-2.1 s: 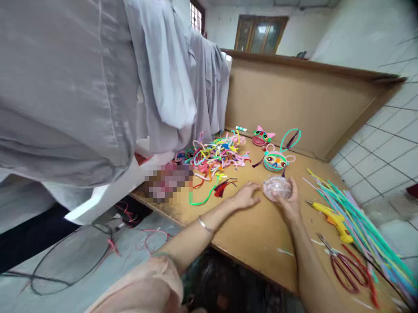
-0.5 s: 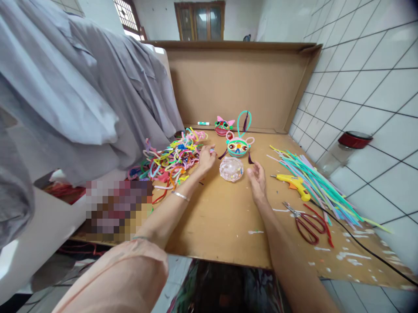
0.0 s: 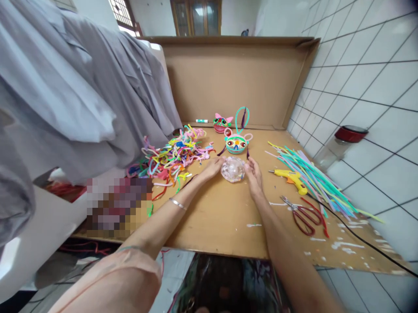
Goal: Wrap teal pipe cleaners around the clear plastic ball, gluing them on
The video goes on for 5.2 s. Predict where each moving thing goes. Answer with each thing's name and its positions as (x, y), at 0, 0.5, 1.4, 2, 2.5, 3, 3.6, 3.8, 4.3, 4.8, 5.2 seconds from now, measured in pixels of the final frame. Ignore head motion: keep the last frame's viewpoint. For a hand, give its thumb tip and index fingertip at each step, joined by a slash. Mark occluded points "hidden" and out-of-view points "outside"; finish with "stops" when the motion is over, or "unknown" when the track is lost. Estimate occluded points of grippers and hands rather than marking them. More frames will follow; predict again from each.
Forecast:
clear plastic ball: (233, 170) (242, 172) (241, 171) (237, 171) (237, 172) (239, 172) (236, 169) (235, 166) (224, 168) (224, 168) (221, 162)
tangled pile of multicolored pipe cleaners: (176, 155) (176, 155) (176, 155) (176, 155) (176, 155) (176, 155) (176, 152) (174, 155) (167, 151) (161, 155) (168, 153)
left hand: (226, 158)/(227, 166) (236, 161)/(237, 160) (229, 161)/(229, 157) (202, 138)/(197, 126) (186, 110)/(185, 109) (175, 103)/(178, 104) (191, 160)/(184, 145) (186, 159)/(188, 150) (173, 142)/(179, 139) (192, 149)/(192, 136) (224, 166)/(223, 152)

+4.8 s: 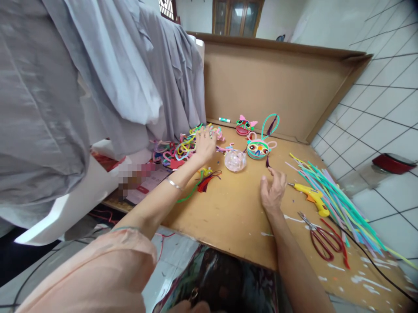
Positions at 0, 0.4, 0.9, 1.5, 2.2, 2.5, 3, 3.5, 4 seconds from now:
clear plastic ball: (235, 160) (244, 165) (252, 178) (260, 182) (257, 180) (257, 179) (259, 184) stops
left hand: (215, 146)/(217, 133) (244, 169)/(246, 155) (257, 184)/(247, 166) (262, 198)/(256, 168) (261, 195)/(251, 164) (259, 195)/(252, 165) (261, 201)/(254, 167) (263, 200)/(254, 165) (263, 198)/(253, 164)
right hand: (264, 177)/(266, 169) (267, 177)/(269, 169) (264, 174)/(260, 171) (273, 182)/(268, 173) (276, 176)/(273, 171) (270, 176)/(267, 174) (275, 177)/(270, 177) stops

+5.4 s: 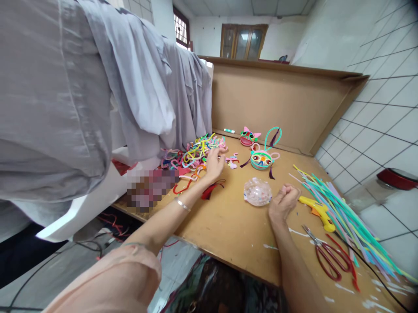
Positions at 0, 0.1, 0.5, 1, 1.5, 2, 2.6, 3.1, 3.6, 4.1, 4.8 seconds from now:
yellow pipe cleaner: hidden hidden hidden (203, 122) (251, 181) (238, 184) (256, 190) (239, 199) (238, 200) (236, 186) (239, 182)
left hand: (223, 155)/(226, 152) (217, 148)/(218, 144) (206, 143)/(205, 143) (208, 121)/(208, 129) (255, 179)/(246, 194) (234, 164)/(235, 173) (230, 165)/(232, 164) (241, 179)/(244, 179) (243, 183)/(246, 184) (237, 173)/(236, 177) (235, 170)/(232, 171)
right hand: (285, 189)/(283, 193) (285, 188)/(283, 193) (283, 192)/(280, 180) (280, 189)/(276, 181) (252, 195)/(251, 183) (244, 194)/(239, 196) (263, 188)/(256, 190) (246, 196)/(242, 207) (243, 196)/(240, 208) (236, 196)/(238, 203) (239, 195)/(246, 185)

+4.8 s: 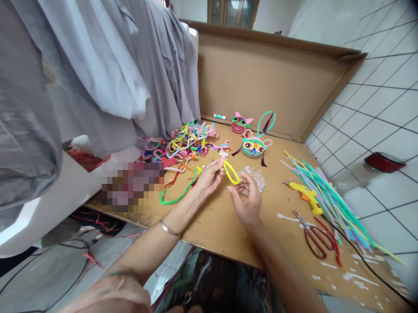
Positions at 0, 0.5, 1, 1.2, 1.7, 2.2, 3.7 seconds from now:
yellow pipe cleaner: (231, 172) (235, 172) (231, 172) (227, 172) (224, 180) (218, 169) (251, 177)
left hand: (227, 159)/(224, 160) (230, 160)/(227, 164) (227, 160)/(224, 163) (227, 159)/(222, 164) (227, 158)/(224, 166) (208, 147)/(211, 155) (237, 171)/(232, 182)
right hand: (231, 187)/(238, 175) (240, 183)/(239, 177) (239, 184)/(235, 186) (235, 185)/(234, 192) (226, 187)/(228, 200) (233, 187)/(231, 192) (256, 177)/(253, 180)

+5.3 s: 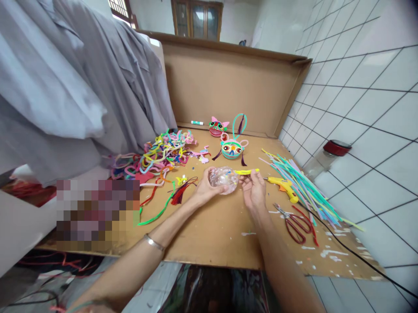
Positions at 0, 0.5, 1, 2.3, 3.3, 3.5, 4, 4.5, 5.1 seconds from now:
yellow pipe cleaner: (244, 172) (250, 170) (227, 174) (251, 175) (230, 194) (228, 197) (225, 196) (221, 204) (244, 222)
teal pipe cleaner: hidden hidden hidden hidden hidden (153, 114) (147, 100) (138, 87) (193, 162)
tangled pile of multicolored pipe cleaners: (161, 153) (161, 153) (161, 153) (161, 153) (162, 150) (163, 149) (157, 152) (161, 157) (148, 166)
left hand: (227, 188)/(214, 170) (229, 190)/(232, 169) (229, 192)/(234, 173) (212, 182)/(221, 169) unknown
right hand: (251, 167)/(251, 173) (251, 169)/(256, 171) (237, 176)/(238, 176) (252, 174)/(251, 172) (231, 186)/(226, 183) (230, 186)/(224, 184) (228, 187)/(224, 184) (223, 194)/(216, 190) (228, 202)/(225, 187)

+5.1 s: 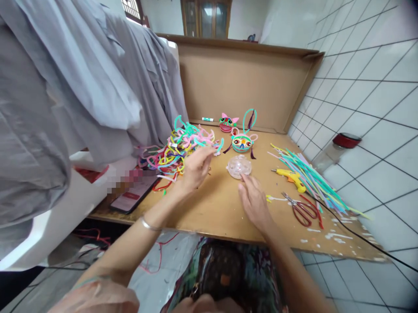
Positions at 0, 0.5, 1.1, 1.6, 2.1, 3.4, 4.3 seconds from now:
teal pipe cleaner: (212, 150) (218, 158) (280, 161) (273, 167) (259, 173) (216, 164) hidden
teal pipe cleaner: hidden hidden (178, 133) (183, 131) (186, 119) (213, 162) hidden
tangled pile of multicolored pipe cleaners: (180, 150) (185, 149) (179, 148) (179, 150) (190, 150) (173, 156) (179, 155)
left hand: (212, 155)/(217, 154) (211, 158)/(217, 157) (197, 152)/(199, 144) (191, 138)/(189, 141) (185, 101)/(188, 104) (216, 150)/(210, 148) (215, 154)/(218, 153)
right hand: (241, 185)/(237, 174) (237, 153)/(224, 163) (327, 161)/(294, 185) (312, 176)/(290, 178) (290, 180)/(268, 180) (232, 182)/(228, 198) unknown

